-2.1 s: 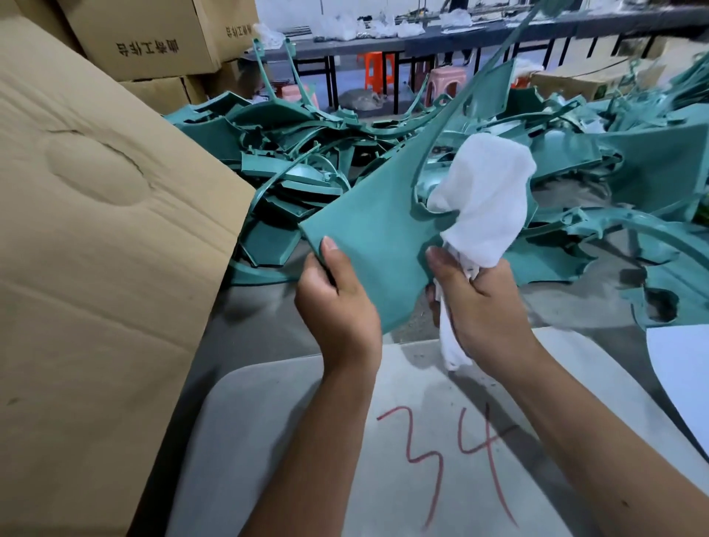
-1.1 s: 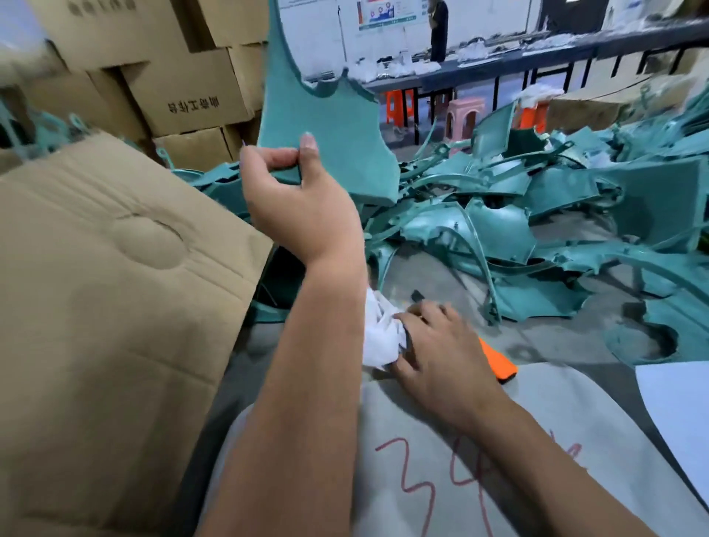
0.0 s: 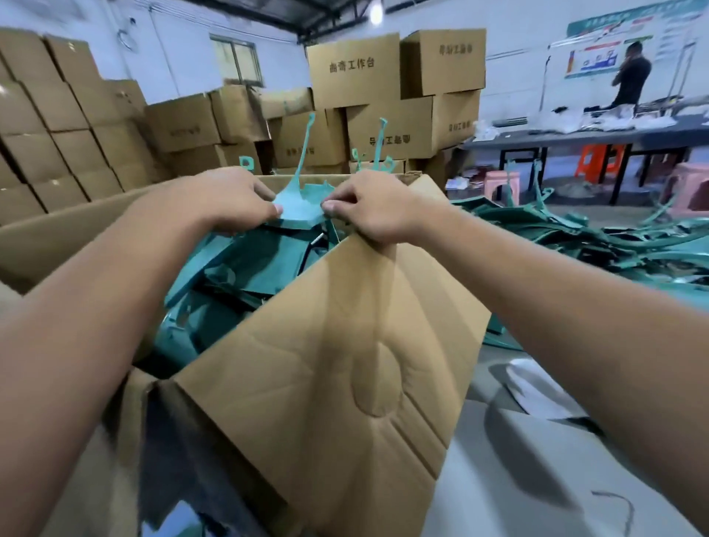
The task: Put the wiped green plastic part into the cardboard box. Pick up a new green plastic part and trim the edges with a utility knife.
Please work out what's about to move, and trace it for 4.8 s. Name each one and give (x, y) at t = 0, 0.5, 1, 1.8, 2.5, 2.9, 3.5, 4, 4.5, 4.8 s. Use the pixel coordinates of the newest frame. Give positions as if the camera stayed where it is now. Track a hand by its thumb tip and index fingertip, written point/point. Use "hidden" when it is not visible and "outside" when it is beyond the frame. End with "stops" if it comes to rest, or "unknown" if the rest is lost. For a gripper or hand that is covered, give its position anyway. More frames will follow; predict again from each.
green plastic part with curved arm: hidden hidden hidden (678, 223) outside outside outside (600, 351) (584, 386) (581, 387)
green plastic part with curved arm: hidden hidden hidden (601, 322) (563, 247) (522, 238) (547, 258) stops
left hand: (283, 205)/(276, 194) (628, 191)/(643, 202) (530, 254)/(513, 250) (634, 270)/(636, 224) (561, 273)/(566, 261) (604, 247)/(578, 212) (696, 346)/(675, 310) (568, 321)/(560, 317) (552, 322)/(551, 349) (556, 323)/(571, 346)
right hand: (328, 202)/(336, 225) (496, 278)/(491, 277) (552, 278)/(554, 264) outside outside outside outside/(699, 384) (707, 397)/outside (693, 385)/outside (681, 378)/outside

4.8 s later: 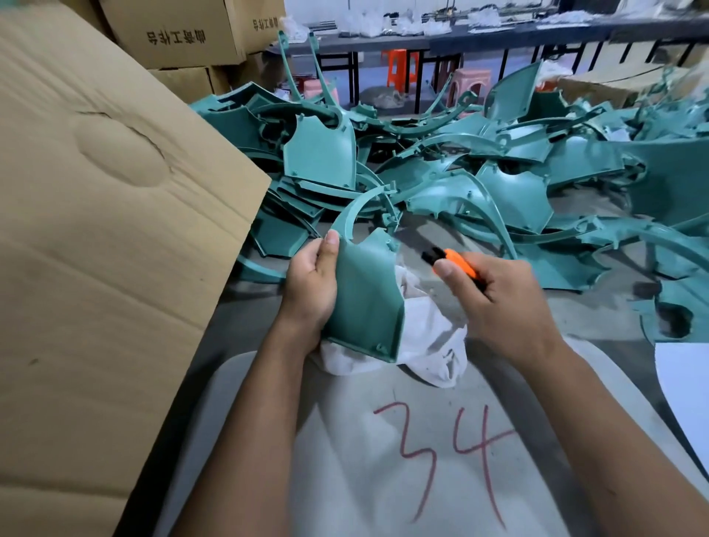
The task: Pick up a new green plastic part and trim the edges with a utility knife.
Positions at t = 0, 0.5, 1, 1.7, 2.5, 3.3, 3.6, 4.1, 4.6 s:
orange utility knife: (459, 266) (448, 267) (465, 257) (436, 274) (433, 293) (435, 268) (504, 238) (484, 257) (474, 253)
green plastic part with curved arm: (366, 297) (363, 287) (373, 291) (361, 275) (333, 253) (384, 220) (431, 209) (420, 193) (398, 198)
left hand: (331, 230)/(352, 254) (336, 226)/(363, 253) (346, 229)/(371, 256) (315, 217)/(335, 246) (284, 213)/(308, 234) (333, 212)/(345, 207) (413, 246)/(407, 215) (405, 198)/(398, 193) (365, 202)/(361, 190)
right hand: (439, 263)/(469, 300) (431, 259)/(461, 296) (448, 244)/(477, 287) (418, 268)/(449, 299) (417, 283)/(457, 316) (437, 254)/(465, 293) (508, 230)/(502, 258) (463, 246)/(469, 274) (454, 247)/(466, 281)

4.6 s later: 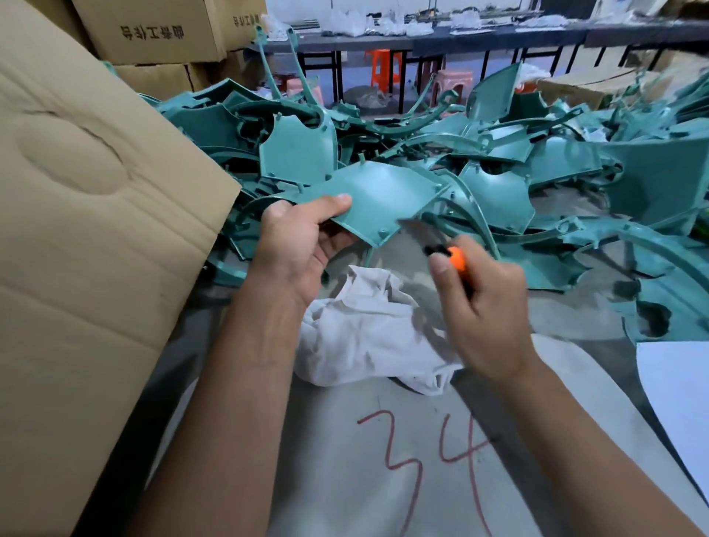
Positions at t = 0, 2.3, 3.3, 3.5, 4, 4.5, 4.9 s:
orange utility knife: (454, 259) (449, 260) (535, 232) (521, 229) (473, 244) (420, 266) (425, 264)
green plastic part with curved arm: (379, 199) hidden hidden hidden hidden (354, 308) (390, 305)
right hand: (436, 250)/(449, 284) (434, 253)/(457, 284) (528, 224)/(526, 228) (518, 230)/(515, 227) (475, 251)/(477, 260) (406, 265)/(418, 296) (410, 262)/(422, 296)

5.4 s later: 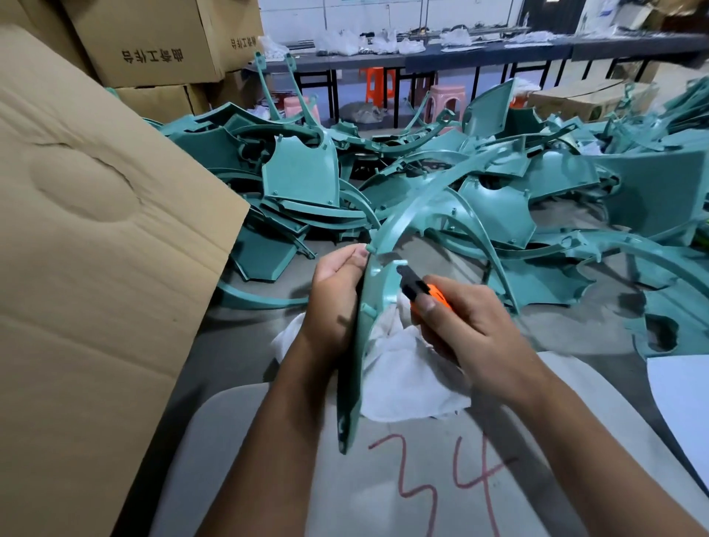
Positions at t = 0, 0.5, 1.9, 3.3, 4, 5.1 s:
orange utility knife: (434, 297) (444, 326) (480, 263) (469, 274) (482, 281) (530, 266)
green plastic part with curved arm: (366, 327) (388, 338) (388, 270) (374, 284) (381, 282) (327, 261)
left hand: (364, 257)/(396, 275) (355, 242)/(351, 278) (389, 270)/(399, 251) (362, 276)/(370, 263) (374, 279)/(378, 284) (307, 247)/(309, 228)
right hand: (419, 296)/(427, 328) (426, 278)/(383, 291) (469, 253)/(477, 290) (454, 263)/(468, 304) (469, 270)/(491, 313) (520, 252)/(526, 294)

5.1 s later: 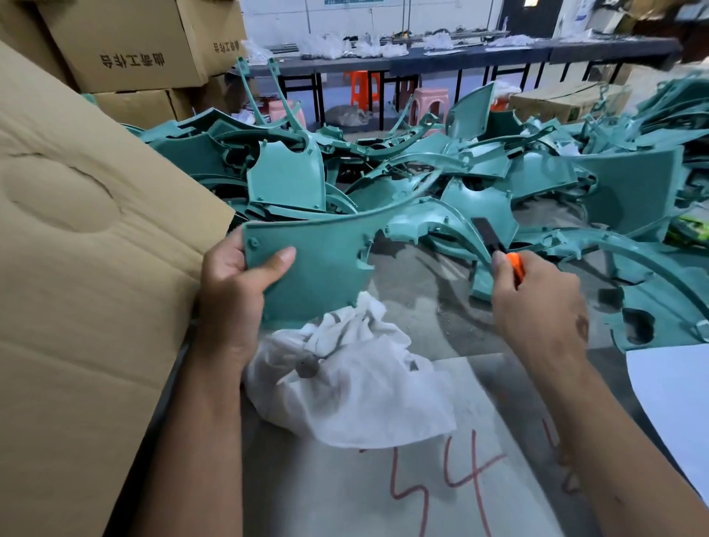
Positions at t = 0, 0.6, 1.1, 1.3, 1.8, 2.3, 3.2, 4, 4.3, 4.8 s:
orange utility knife: (513, 266) (412, 290) (484, 287) (503, 262) (447, 295) (499, 285) (508, 264) (468, 274) (429, 301) (447, 290)
green plastic part with curved arm: (314, 266) (322, 292) (302, 298) (297, 301) (353, 300) (334, 294) (311, 271) (384, 233) (371, 218) (367, 241)
left hand: (292, 252)/(294, 233) (306, 251)/(288, 252) (265, 251)/(280, 246) (266, 252)/(279, 238) (318, 250)/(304, 278) (295, 246)/(286, 273) (263, 239)/(275, 253) (360, 232)/(362, 215) (346, 211)/(341, 200) (346, 235)/(337, 233)
right hand: (503, 252)/(510, 292) (412, 295)/(397, 273) (490, 289)/(481, 270) (497, 261)/(497, 250) (399, 290)/(401, 289) (464, 249)/(465, 289) (483, 246)/(492, 282) (472, 244)/(453, 263) (411, 292)/(418, 304) (430, 271)/(427, 275)

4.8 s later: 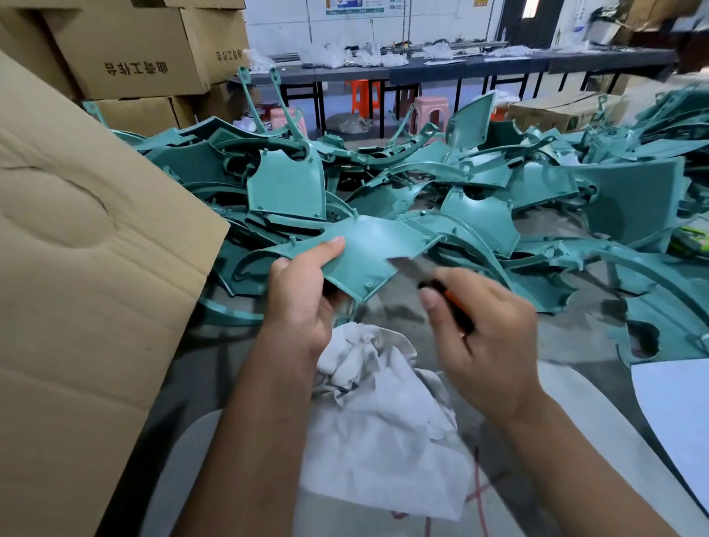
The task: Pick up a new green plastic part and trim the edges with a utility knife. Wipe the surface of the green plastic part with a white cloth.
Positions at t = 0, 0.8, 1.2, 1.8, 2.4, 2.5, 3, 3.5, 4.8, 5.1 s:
white cloth: (382, 421) (382, 421) (382, 421) (382, 421) (382, 421) (382, 421) (338, 418) (453, 256) (439, 302) (454, 301)
orange utility knife: (449, 301) (423, 320) (494, 288) (490, 292) (477, 334) stops
green plastic part with curved arm: (368, 250) (374, 263) (372, 257) (352, 258) (407, 266) (438, 262) (323, 224) (377, 218) (384, 220) (437, 222)
left hand: (347, 244)/(337, 241) (355, 256)/(345, 258) (347, 251)/(343, 241) (319, 249)/(335, 238) (388, 270)/(381, 245) (420, 281)/(422, 252) (313, 223)/(305, 207) (374, 236)/(362, 217) (379, 241)/(369, 227) (417, 245)/(420, 229)
right hand: (431, 282)/(428, 286) (397, 307)/(405, 322) (476, 266)/(487, 291) (468, 272)/(485, 303) (486, 253)/(491, 310) (514, 253)/(516, 303) (356, 458)/(318, 400) (465, 257)/(420, 261) (434, 301)/(417, 291) (423, 287)/(424, 304)

